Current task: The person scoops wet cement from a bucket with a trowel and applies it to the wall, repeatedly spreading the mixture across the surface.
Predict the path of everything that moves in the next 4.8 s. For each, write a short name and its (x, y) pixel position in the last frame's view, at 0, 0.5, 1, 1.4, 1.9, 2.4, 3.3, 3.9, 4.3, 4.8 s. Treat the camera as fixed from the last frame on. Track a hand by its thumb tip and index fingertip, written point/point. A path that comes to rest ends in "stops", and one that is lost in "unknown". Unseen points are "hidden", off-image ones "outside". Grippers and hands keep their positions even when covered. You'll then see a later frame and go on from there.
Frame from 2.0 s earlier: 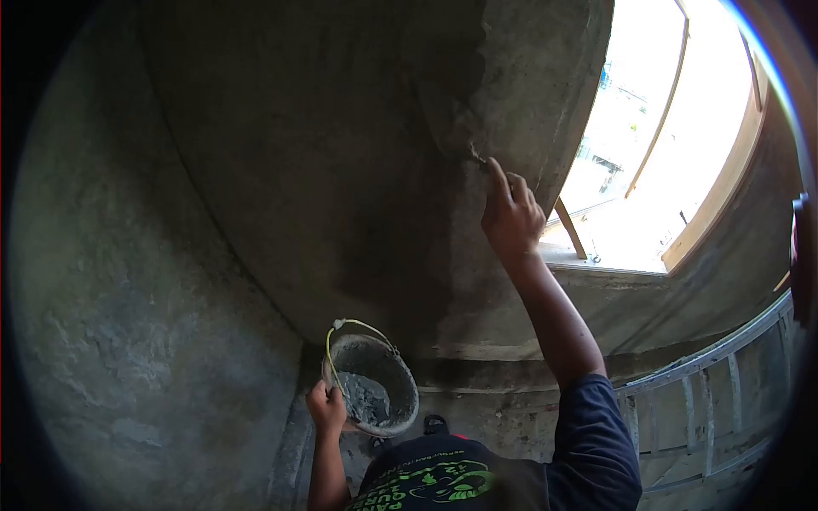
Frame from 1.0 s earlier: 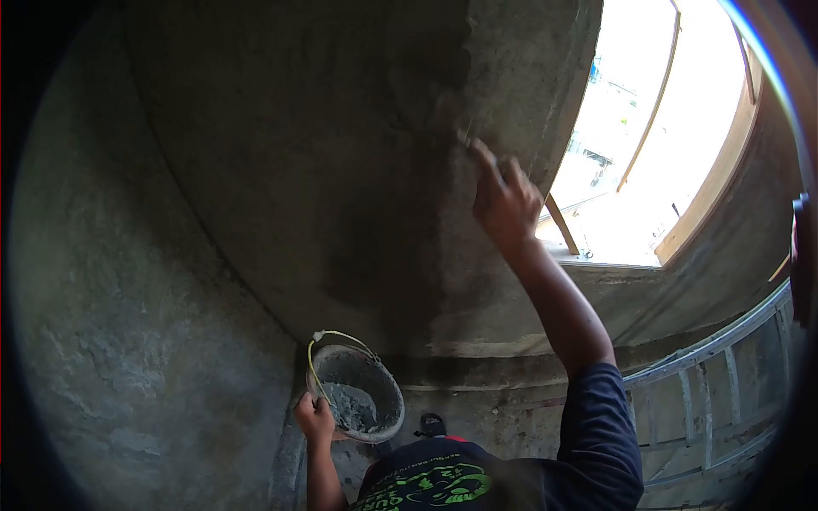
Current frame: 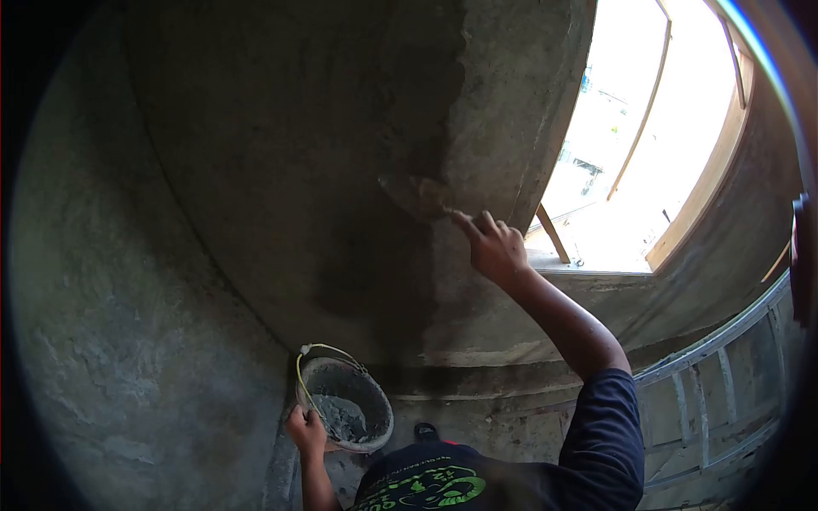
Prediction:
metal trowel with wooden handle: (435, 202) (439, 71) (443, 73) (431, 162) (411, 218) (406, 60) (422, 213) (415, 170) (417, 129) (423, 112)
right hand: (481, 238)/(461, 208) (477, 117)/(466, 84) (488, 129)/(474, 97) (486, 200)/(465, 172) (448, 252)/(430, 226) (442, 107)/(428, 73) (458, 247)/(447, 223) (454, 210)/(444, 182) (458, 165)/(441, 134) (451, 171)/(442, 141)

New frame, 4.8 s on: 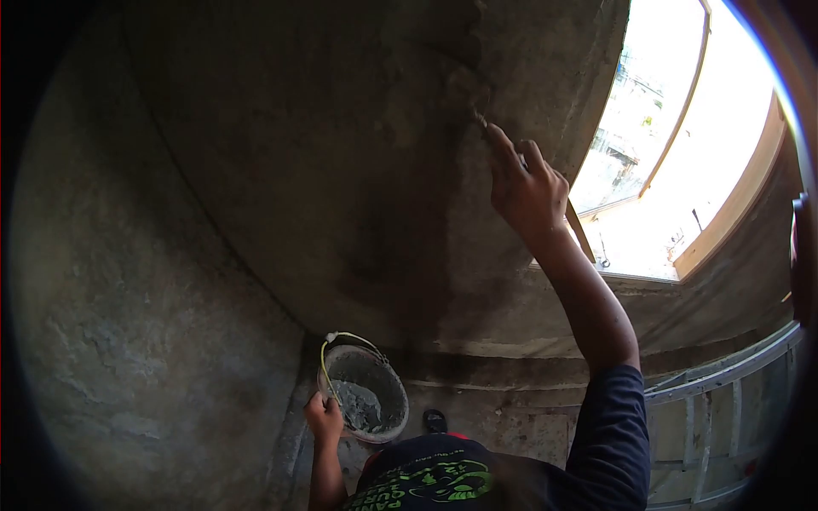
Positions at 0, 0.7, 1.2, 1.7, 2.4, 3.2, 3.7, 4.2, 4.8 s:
gray bucket with yellow handle: (363, 393) (352, 394) (344, 397) (348, 392) stops
metal trowel with wooden handle: (469, 102) (401, 379) (376, 425) (392, 409) (455, 185) (448, 218) (460, 201) (479, 174) (471, 115)
left hand: (329, 399)/(325, 406) (320, 404)/(315, 410) (312, 404)/(304, 415) (311, 400)/(309, 401) (317, 399)/(312, 408) stops
right hand: (497, 170)/(489, 137) (440, 387)/(429, 366) (398, 405)/(410, 407) (426, 396)/(418, 415) (478, 242)/(479, 208) (483, 260)/(469, 234) (480, 253)/(473, 218) (493, 237)/(491, 200) (495, 186)/(492, 145)

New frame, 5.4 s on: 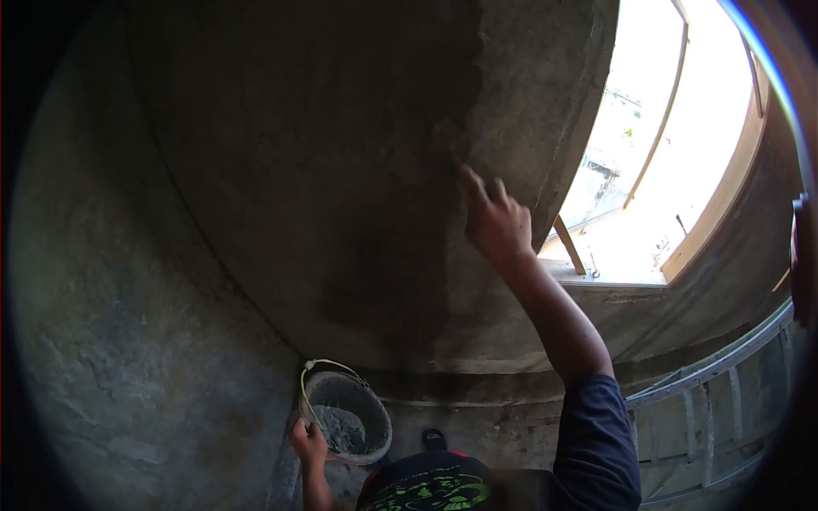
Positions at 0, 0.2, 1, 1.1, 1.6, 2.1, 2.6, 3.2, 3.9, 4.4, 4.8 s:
metal trowel with wooden handle: (449, 143) (442, 258) (470, 42) (473, 48) (461, 188) (460, 116) (453, 196) (470, 62) (461, 81) (475, 82) (451, 135)
right hand: (478, 208)/(467, 167) (467, 308)/(457, 273) (507, 103)/(510, 71) (505, 106)/(506, 72) (504, 235)/(497, 201) (496, 176)/(490, 132) (487, 251)/(488, 216) (506, 127)/(506, 89) (502, 136)/(507, 103) (511, 146)/(516, 112) (485, 193)/(481, 155)

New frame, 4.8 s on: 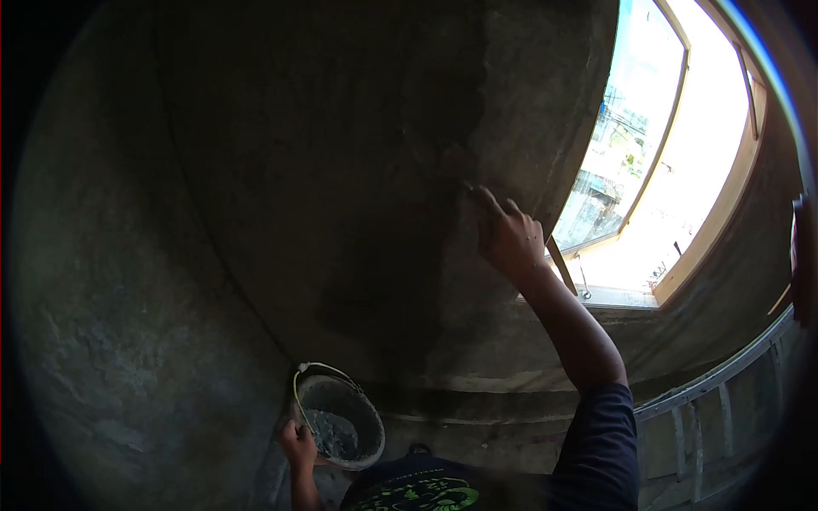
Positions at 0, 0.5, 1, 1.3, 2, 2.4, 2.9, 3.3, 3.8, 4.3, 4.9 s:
gray bucket with yellow handle: (339, 422) (340, 422) (331, 417) (315, 421) (319, 417) (328, 419) stops
metal trowel with wooden handle: (455, 169) (471, 137) (383, 407) (345, 439) (367, 437) (418, 288) (429, 285) (445, 201) (441, 238) (425, 299) (416, 305)
left hand: (302, 428)/(298, 434) (304, 429)/(300, 434) (301, 421)/(298, 429) (287, 425)/(278, 435) (282, 424)/(280, 426) (292, 425)/(284, 433) (291, 426)/(289, 432) stops
right hand: (483, 222)/(480, 188) (494, 190)/(491, 157) (428, 417)/(423, 400) (370, 429)/(375, 427) (404, 430)/(393, 445) (449, 335)/(451, 300) (447, 331)/(445, 303) (472, 259)/(468, 228) (456, 298)/(452, 267) (442, 347)/(442, 319) (443, 340)/(435, 314)

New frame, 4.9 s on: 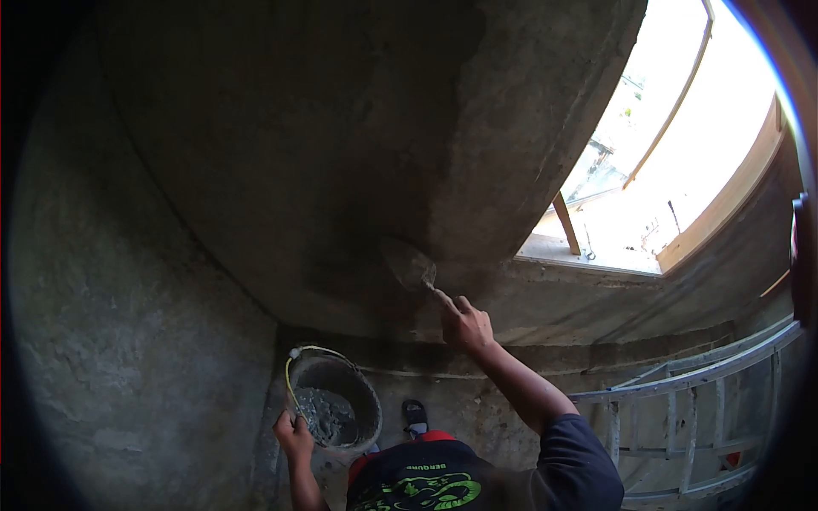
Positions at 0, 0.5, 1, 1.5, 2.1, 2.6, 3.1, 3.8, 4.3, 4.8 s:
metal trowel with wooden handle: (421, 273) (452, 182) (487, 65) (424, 251) (481, 69) (419, 313) (363, 411) (367, 412) (396, 369) (407, 193)
left hand: (298, 418)/(293, 425) (298, 419)/(293, 426) (299, 420)/(294, 426) (297, 418)/(293, 425) (299, 422)/(296, 427) (298, 413)/(294, 419) (298, 409)/(289, 421) (299, 401)/(294, 411) (298, 402)/(296, 411) (308, 398)/(305, 407)
right hand: (451, 311)/(442, 283) (471, 240)/(464, 208) (514, 139)/(521, 101) (461, 291)/(446, 264) (522, 138)/(507, 94) (452, 342)/(441, 315) (391, 401)/(381, 397) (404, 400)/(398, 413) (443, 373)/(432, 390) (442, 261)/(444, 227)

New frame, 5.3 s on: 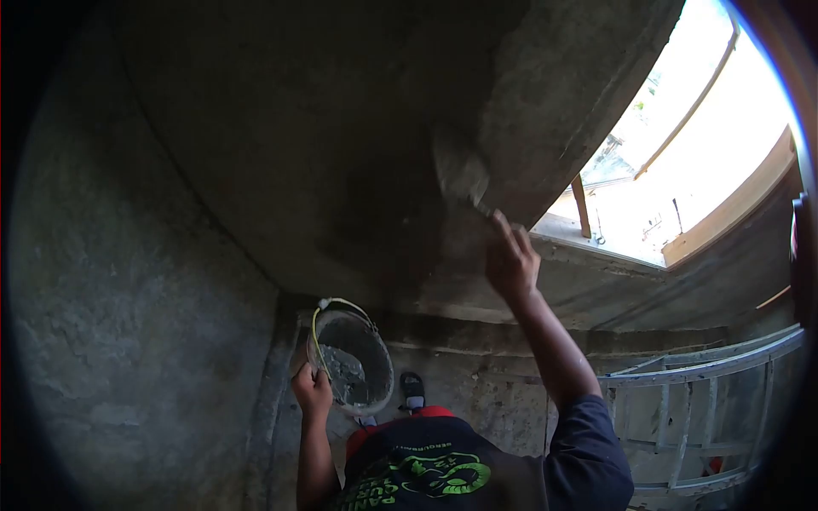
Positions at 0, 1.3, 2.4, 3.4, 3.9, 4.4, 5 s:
metal trowel with wooden handle: (469, 187) (435, 228) (436, 192) (478, 102) (461, 177) (459, 226) (507, 75)
right hand: (494, 241)/(496, 213) (457, 277)/(450, 252) (434, 238)/(440, 211) (488, 154)/(494, 125) (478, 232)/(487, 202) (465, 274)/(472, 250) (515, 136)/(525, 104)

